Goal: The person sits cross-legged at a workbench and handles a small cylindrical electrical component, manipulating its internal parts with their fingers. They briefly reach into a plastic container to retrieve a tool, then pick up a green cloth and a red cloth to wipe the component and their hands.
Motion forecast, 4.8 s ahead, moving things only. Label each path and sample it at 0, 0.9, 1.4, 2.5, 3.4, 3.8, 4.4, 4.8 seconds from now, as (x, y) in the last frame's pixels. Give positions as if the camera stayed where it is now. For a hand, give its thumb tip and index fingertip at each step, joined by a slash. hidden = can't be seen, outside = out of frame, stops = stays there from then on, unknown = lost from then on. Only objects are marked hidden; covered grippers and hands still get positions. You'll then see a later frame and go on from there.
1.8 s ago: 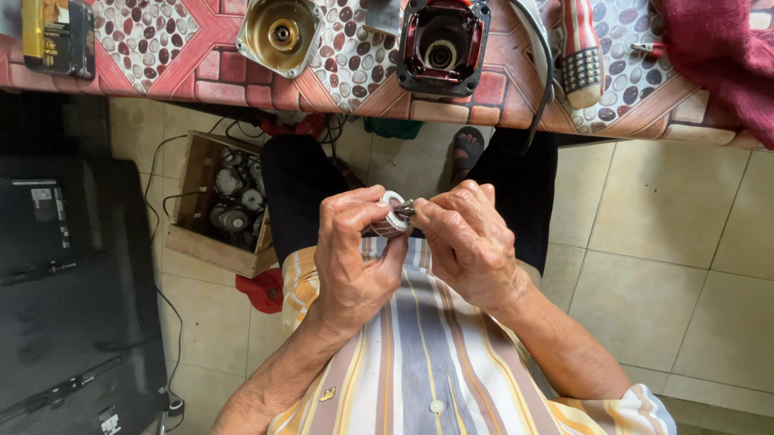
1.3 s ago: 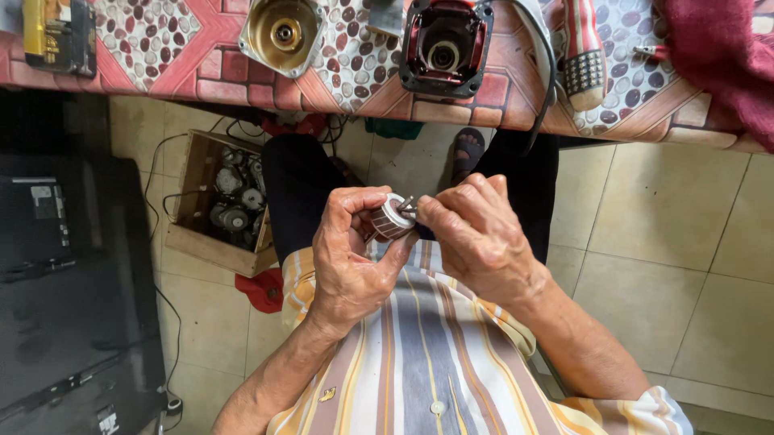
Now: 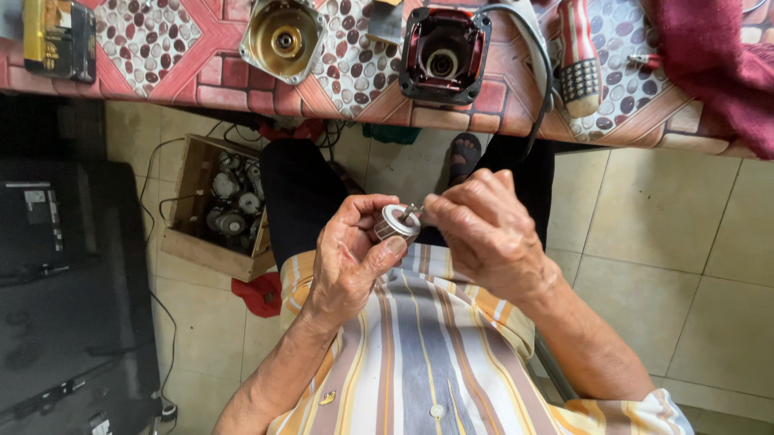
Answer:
left hand: (401, 250)/(394, 212) (407, 248)/(412, 210) (400, 246)/(414, 213) (398, 246)/(415, 220) (388, 231)/(422, 211) stops
right hand: (439, 214)/(421, 212) (438, 218)/(422, 213) (438, 227)/(423, 218) (442, 226)/(418, 222) (444, 212)/(429, 212) (438, 214)/(422, 209) (426, 227)/(416, 223) (434, 226)/(422, 217)

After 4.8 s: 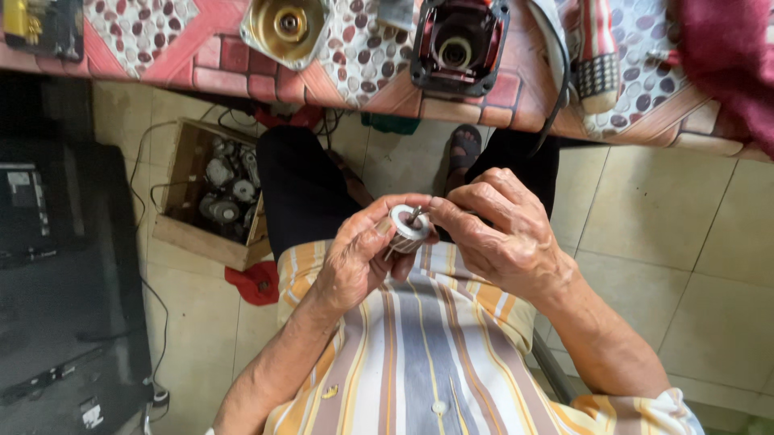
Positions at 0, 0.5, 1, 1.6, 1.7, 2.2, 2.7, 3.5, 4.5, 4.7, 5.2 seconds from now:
small cylindrical metal rotor with shaft: (408, 227) (370, 211) (412, 193) (443, 235) (436, 233) (381, 210) (392, 236) (407, 236) (389, 244) (380, 238) (399, 241)
dark red cloth: (729, 58) outside outside (480, 241) (463, 214) (464, 195) (415, 229) (424, 253) (417, 263) (423, 250) (413, 236)
left hand: (391, 228)/(428, 206) (390, 239)/(364, 197) (428, 226)/(411, 178) (461, 270)/(463, 220) (456, 267)/(454, 223) (397, 242)/(392, 196) (418, 268)/(409, 249) (404, 254)/(423, 229) (396, 264)/(407, 226) (392, 262)/(393, 222) (407, 265)/(409, 233)
right hand: (443, 224)/(430, 214) (704, 92)/(708, 76) outside (514, 243)/(515, 209) (483, 243)/(491, 197) (516, 224)/(512, 225) (430, 261)/(432, 251) (428, 245)/(433, 247) (418, 240)/(417, 232) (430, 218)/(420, 219) (424, 259)/(417, 245)

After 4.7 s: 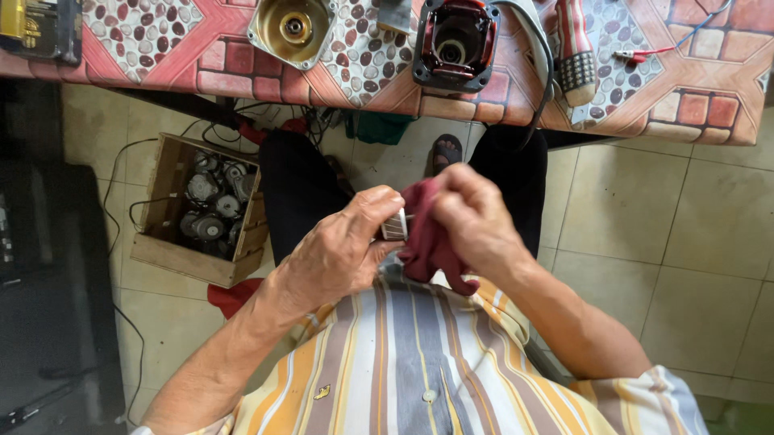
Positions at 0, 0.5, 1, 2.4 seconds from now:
small cylindrical metal rotor with shaft: (393, 224) (409, 228) (357, 194) (328, 190)
dark red cloth: (432, 236) (426, 218) (427, 207) (345, 163)
left hand: (405, 247)/(405, 207) (419, 250)/(417, 221) (368, 225)/(352, 182) (348, 213)/(320, 170)
right hand: (434, 208)/(424, 209) (434, 244)/(426, 231) (457, 164)/(452, 164) (357, 198)/(346, 197)

